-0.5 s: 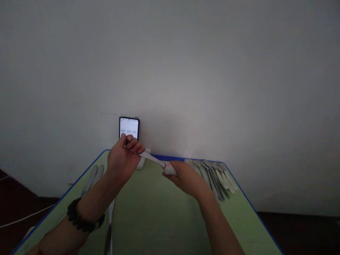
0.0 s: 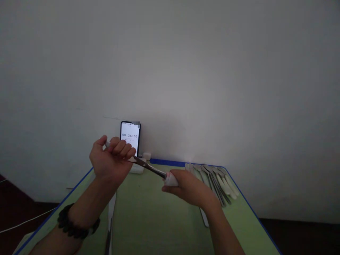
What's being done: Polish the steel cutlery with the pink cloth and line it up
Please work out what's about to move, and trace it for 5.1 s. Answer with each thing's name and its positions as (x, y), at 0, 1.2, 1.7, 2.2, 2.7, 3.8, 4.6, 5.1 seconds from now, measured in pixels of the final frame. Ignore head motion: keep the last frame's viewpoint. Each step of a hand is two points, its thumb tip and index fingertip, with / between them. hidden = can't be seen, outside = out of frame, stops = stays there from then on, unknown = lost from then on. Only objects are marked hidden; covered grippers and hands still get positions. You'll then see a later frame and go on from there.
steel table knife: (141, 163) (143, 172) (142, 164) (138, 171) (139, 170) (149, 151) (146, 149) (156, 157)
pink cloth: (171, 180) (169, 193) (181, 183) (168, 190) (164, 187) (172, 180) (171, 180) (183, 163)
left hand: (109, 135)/(108, 152) (124, 137)/(115, 157) (120, 137)/(109, 153) (112, 137)/(101, 157) (118, 139)/(108, 157) (149, 145)/(145, 143) (150, 140)/(150, 143) (162, 156)/(163, 163)
right hand: (164, 189)/(168, 185) (158, 199)/(164, 203) (169, 191)/(173, 195) (157, 198)/(163, 201) (153, 195)/(157, 197) (161, 180)/(164, 185) (160, 181)/(164, 182) (186, 149)/(186, 156)

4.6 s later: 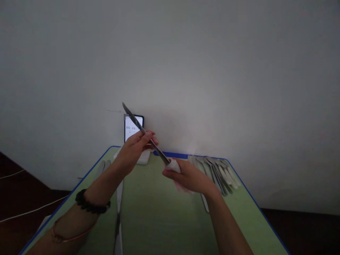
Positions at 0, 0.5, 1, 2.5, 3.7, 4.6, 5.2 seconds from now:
steel table knife: (150, 140) (160, 148) (168, 155) (171, 153) (175, 162) stops
pink cloth: (175, 169) (186, 154) (186, 152) (179, 145) (184, 151) (187, 149) (190, 148)
left hand: (154, 132)/(154, 135) (165, 147)/(166, 154) (172, 158)/(169, 170) (170, 158)/(168, 164) (172, 172)/(170, 173) (170, 181)/(164, 183) (170, 178)/(163, 184)
right hand: (164, 170)/(167, 171) (190, 140)/(189, 147) (199, 136)/(190, 144) (180, 142)/(176, 143) (187, 139)/(181, 142) (189, 138)/(184, 143) (193, 136)/(189, 141)

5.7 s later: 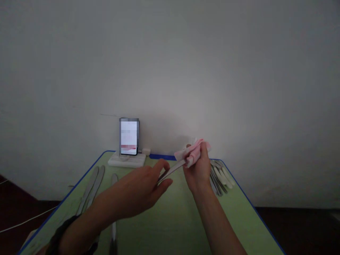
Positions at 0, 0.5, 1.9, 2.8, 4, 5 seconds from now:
steel table knife: (180, 164) (176, 162) (173, 165) (181, 166) (178, 165) (175, 169)
pink cloth: (193, 152) (185, 152) (182, 155) (190, 154) (177, 158) (182, 155)
left hand: (171, 180)/(167, 176) (168, 173)/(163, 173) (171, 169)/(166, 177) (174, 185)/(161, 193) (171, 192)/(159, 197) (165, 186)/(157, 195)
right hand: (203, 141)/(194, 145) (195, 140)/(186, 142) (190, 144)/(183, 149) (197, 143)/(192, 147) (184, 144)/(177, 147) (188, 142)/(182, 149)

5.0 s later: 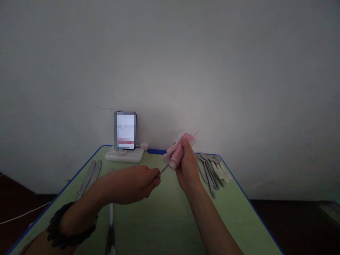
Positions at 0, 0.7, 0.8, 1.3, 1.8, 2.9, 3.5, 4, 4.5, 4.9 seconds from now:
steel table knife: (170, 164) (174, 162) (172, 162) (171, 161) (176, 157) (176, 152) (186, 158) (184, 151) (182, 154) (182, 158)
pink cloth: (178, 149) (189, 146) (186, 147) (180, 148) (190, 146) (177, 149) (191, 148) (178, 153) (180, 152) (193, 149)
left hand: (160, 180)/(152, 189) (147, 186)/(148, 192) (149, 184)/(149, 191) (157, 179)/(153, 189) (158, 171)/(153, 180) (162, 163)/(161, 162) (162, 177)/(164, 180) (166, 172)/(164, 172) (168, 165)/(166, 163) (164, 168)/(162, 171)
right hand: (184, 137)/(178, 143) (199, 132)/(190, 137) (194, 132)/(185, 138) (186, 133)/(178, 141) (201, 134)/(188, 138) (189, 137)/(181, 142) (204, 138)/(194, 139) (189, 143)/(177, 143) (190, 144)/(179, 144) (204, 140)/(199, 145)

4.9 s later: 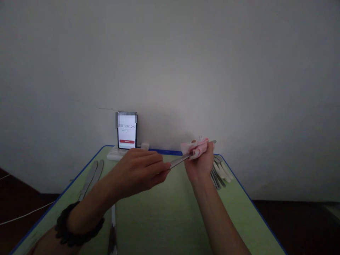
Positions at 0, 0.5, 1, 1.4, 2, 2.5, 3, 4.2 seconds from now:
steel table knife: (185, 157) (184, 155) (183, 162) (174, 158) (170, 162) (178, 163) (177, 161) (176, 158)
pink cloth: (195, 148) (181, 152) (200, 149) (177, 153) (176, 153) (194, 148) (189, 147) (198, 144)
left hand: (168, 167)/(166, 170) (165, 167)/(158, 173) (166, 175)/(156, 183) (169, 169)/(161, 176) (166, 169)/(159, 174) (169, 176)/(159, 182) (168, 173)/(161, 178) (164, 169)/(157, 174)
right hand: (206, 139)/(201, 144) (194, 141)/(184, 144) (212, 135)/(206, 143) (189, 139)/(180, 145) (186, 138)/(178, 145) (204, 135)/(197, 140) (199, 132)/(192, 138) (209, 128)/(201, 134)

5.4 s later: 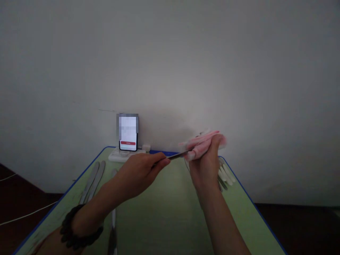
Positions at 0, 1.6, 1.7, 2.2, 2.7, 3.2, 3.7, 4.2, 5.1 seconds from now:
steel table knife: (180, 154) (182, 154) (182, 155) (184, 157) (187, 160) (192, 163) (190, 162) (191, 160) (191, 156)
pink cloth: (203, 145) (190, 149) (196, 148) (203, 149) (205, 149) (214, 149) (211, 149) (201, 151) (192, 151)
left hand: (167, 160)/(163, 167) (164, 160)/(164, 171) (164, 159)/(164, 168) (167, 162)/(168, 169) (170, 170)/(173, 169) (173, 176)/(176, 177) (171, 176)/(171, 177) (173, 174)/(170, 180) (172, 182)/(164, 184)
right hand: (219, 133)/(200, 141) (204, 135)/(193, 145) (210, 135)/(200, 145) (219, 138)/(207, 141) (221, 136)/(213, 143) (229, 136)/(216, 145) (229, 135)/(219, 142) (216, 136)/(206, 148) (204, 134)/(196, 147)

